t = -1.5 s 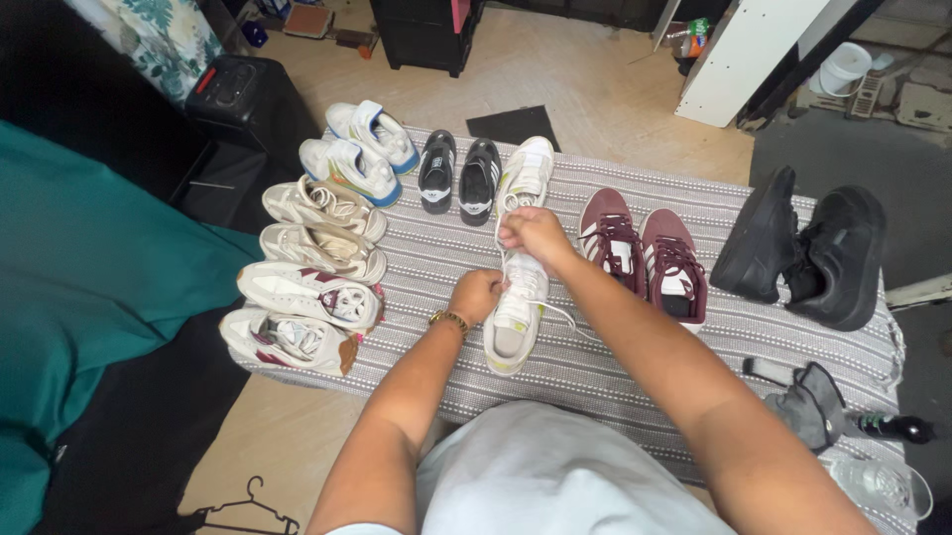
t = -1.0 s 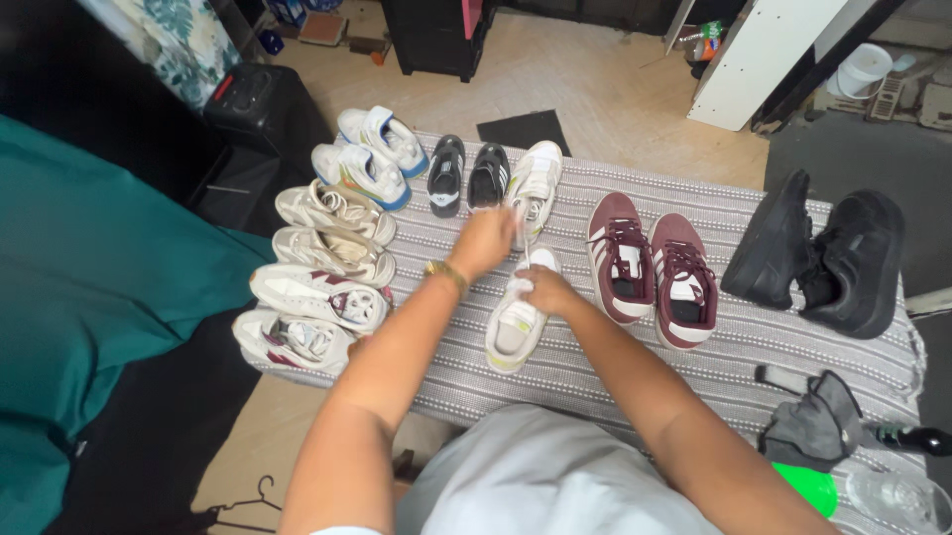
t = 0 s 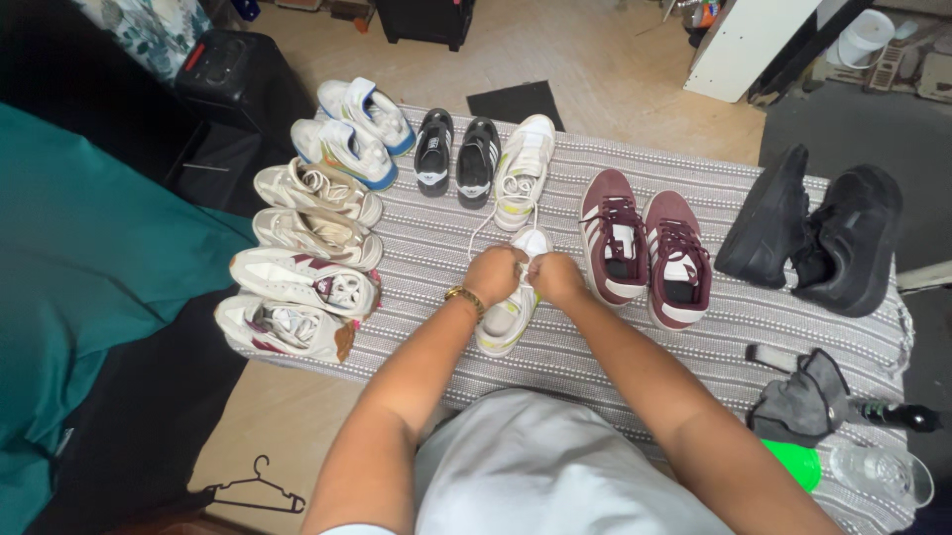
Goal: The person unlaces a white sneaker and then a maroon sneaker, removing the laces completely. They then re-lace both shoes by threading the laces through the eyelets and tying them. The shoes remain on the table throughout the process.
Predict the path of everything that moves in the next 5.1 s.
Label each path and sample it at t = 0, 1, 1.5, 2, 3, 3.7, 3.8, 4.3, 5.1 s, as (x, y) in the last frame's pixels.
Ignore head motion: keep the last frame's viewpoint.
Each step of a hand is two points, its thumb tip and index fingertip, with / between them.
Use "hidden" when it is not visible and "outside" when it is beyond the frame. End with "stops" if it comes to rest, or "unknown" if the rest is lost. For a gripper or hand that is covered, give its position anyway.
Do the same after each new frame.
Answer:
white sneaker with lime accents: (510, 302) (515, 300) (520, 299) (512, 294) (520, 299) (511, 297) (514, 298) (508, 281) (508, 302)
white shoelace: (522, 267) (517, 261) (525, 253) (529, 240) (482, 261) (500, 265) (503, 262) (497, 249) (498, 262)
left hand: (514, 268)/(526, 259) (523, 282)/(514, 253) (533, 273)/(530, 273) (517, 218)/(512, 209) (511, 272)/(486, 236) (474, 237)/(487, 237) (477, 227)/(487, 226) (454, 223)/(455, 219) (501, 279)/(497, 269)
right hand: (528, 278)/(531, 278) (518, 247)/(517, 230) (531, 233)/(535, 245) (526, 273)/(526, 273) (509, 148)/(501, 148) (506, 282)/(499, 268) (509, 287)/(503, 272) (511, 223)/(502, 218) (514, 265)/(508, 264)

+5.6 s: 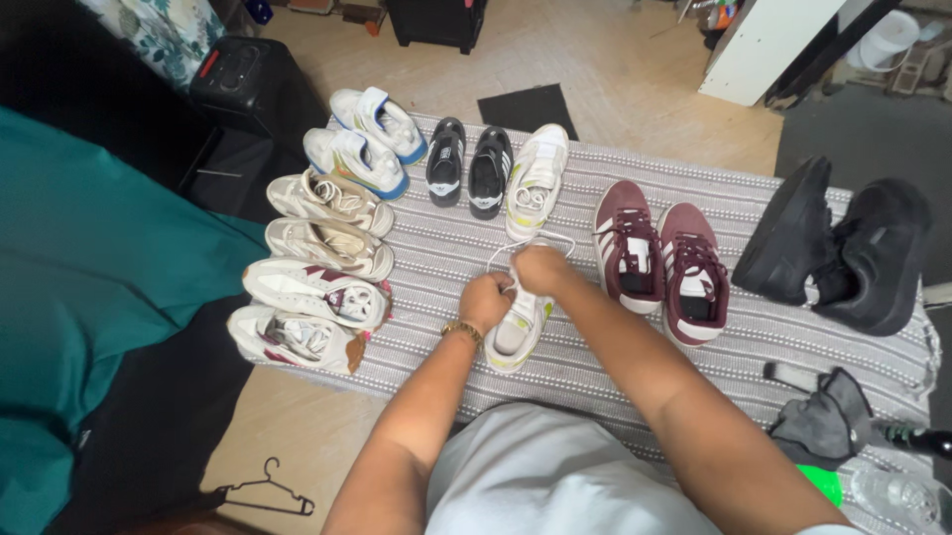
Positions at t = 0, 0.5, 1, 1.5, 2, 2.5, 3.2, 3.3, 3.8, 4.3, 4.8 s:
white shoelace: (510, 281) (518, 277) (528, 258) (517, 253) (513, 256) (524, 259) (531, 252) (533, 253) (491, 250) (490, 253) (512, 261)
left hand: (513, 291)/(511, 283) (512, 279)/(511, 275) (520, 248)/(517, 246) (501, 238)/(507, 232) (505, 280)/(512, 274) (517, 240)/(514, 243) (509, 112)/(507, 107) (494, 149)/(489, 144) (526, 282)/(530, 278) (530, 295)/(528, 275) (528, 295)/(530, 273)
right hand: (529, 272)/(524, 270) (524, 260)/(519, 262) (517, 295)/(525, 265) (513, 269)/(515, 265) (521, 199)/(515, 208) (512, 289)/(516, 265) (528, 280)/(525, 270) (548, 265)/(547, 259) (538, 282)/(542, 278) (530, 272)/(528, 278) (539, 266)/(539, 248)

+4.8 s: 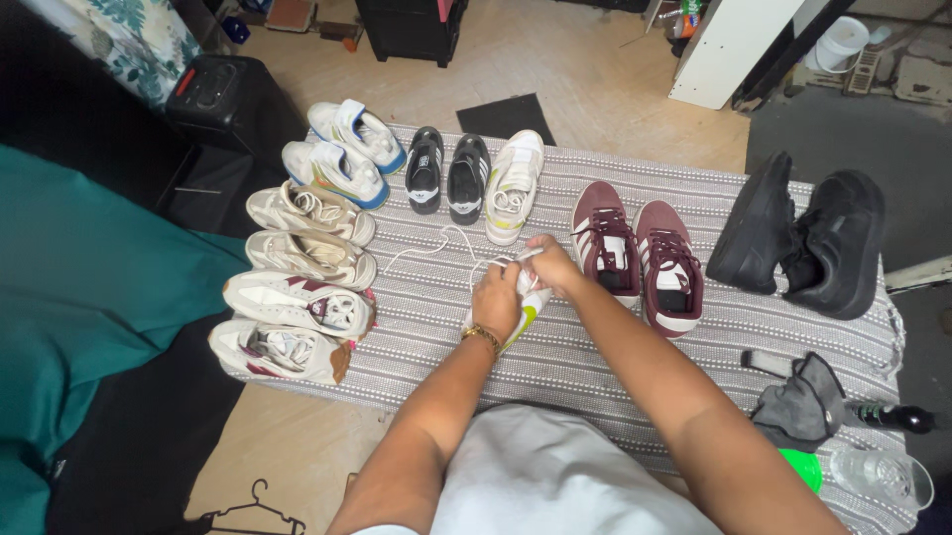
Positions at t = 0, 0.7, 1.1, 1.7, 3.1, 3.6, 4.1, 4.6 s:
white shoelace: (498, 260) (506, 258) (477, 260) (504, 260) (462, 260) (558, 271) (511, 263) (521, 266)
left hand: (515, 292)/(516, 270) (533, 293)/(530, 288) (539, 227)/(529, 237) (532, 300)/(532, 283) (503, 280)/(504, 263) (501, 284)/(504, 282) (501, 266)/(504, 258) (509, 266)/(512, 263)
right hand: (525, 264)/(524, 247) (526, 245)/(515, 234) (524, 286)/(519, 282) (536, 268)/(533, 274) (510, 269)/(517, 262) (567, 224)/(572, 238) (521, 268)/(510, 266) (520, 259)/(514, 257)

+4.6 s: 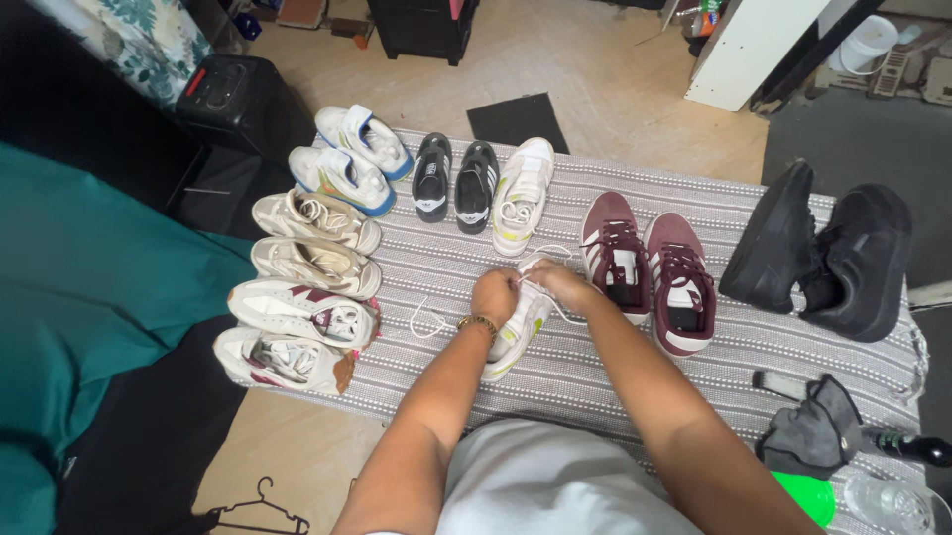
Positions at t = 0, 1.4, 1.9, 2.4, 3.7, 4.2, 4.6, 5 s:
white shoelace: (525, 281) (514, 268) (511, 277) (516, 268) (511, 262) (461, 271) (456, 284) (456, 284)
left hand: (513, 282)/(517, 278) (502, 285)/(502, 279) (507, 294)/(507, 281) (507, 283)/(510, 284) (505, 259)/(508, 258) (521, 315)/(518, 311) (522, 313)/(518, 295) (519, 305)/(517, 306)
right hand: (525, 274)/(519, 272) (524, 263)/(521, 240) (518, 265)/(514, 269) (509, 268)/(508, 252) (526, 298)/(535, 298) (494, 223)/(488, 213) (531, 278)/(530, 278) (531, 296)/(533, 294)

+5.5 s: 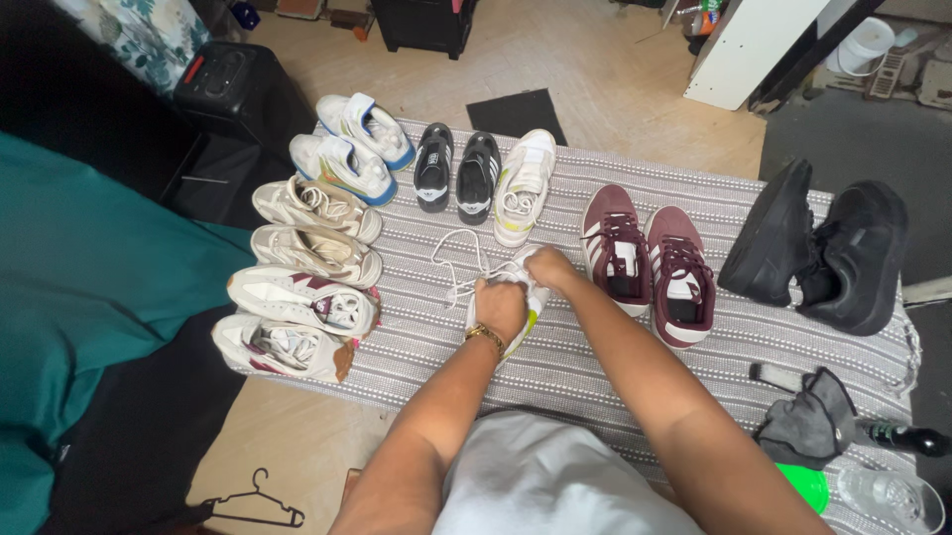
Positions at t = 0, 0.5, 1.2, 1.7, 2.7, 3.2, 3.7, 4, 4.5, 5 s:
white shoelace: (476, 267) (482, 265) (474, 265) (539, 241) (509, 242) (561, 190) (512, 259) stops
left hand: (520, 297)/(524, 298) (517, 295)/(518, 299) (536, 287)/(532, 282) (535, 201)/(538, 220) (517, 292)/(520, 287) (521, 279)/(523, 273) (500, 265)/(508, 254) (507, 270)/(506, 270) (507, 269)/(513, 259) (509, 259)/(511, 257)
right hand: (521, 263)/(522, 272) (504, 241)/(513, 232) (542, 257)/(535, 245) (522, 289)/(517, 271) (529, 183)/(531, 187) (586, 107)/(595, 112) (523, 255)/(515, 256) (518, 261)/(519, 260) (516, 263)/(517, 263) (512, 273)/(507, 257)

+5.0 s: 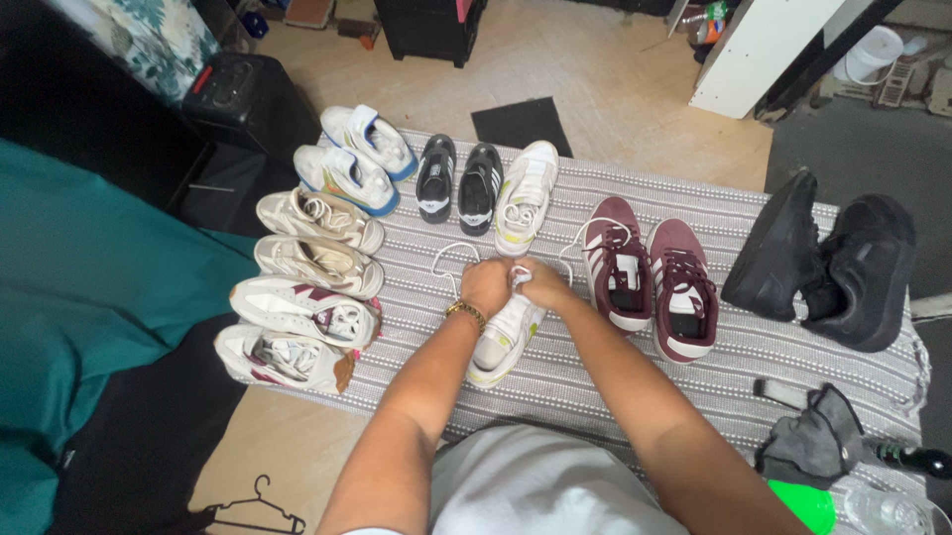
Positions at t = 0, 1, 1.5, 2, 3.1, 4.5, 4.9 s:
white shoelace: (519, 273) (523, 247) (498, 254) (509, 254) (562, 189) (538, 268) (593, 192)
left hand: (508, 273)/(512, 270) (511, 223)/(516, 216) (503, 286)/(507, 277) (505, 276)/(503, 277) (522, 24)/(515, 30) (517, 297)/(526, 289) (517, 298)/(527, 290)
right hand: (512, 287)/(507, 270) (512, 277)/(511, 277) (525, 188)/(515, 193) (537, 183)/(528, 197) (509, 302)/(506, 283) (555, 227)/(549, 239) outside/(646, 27)

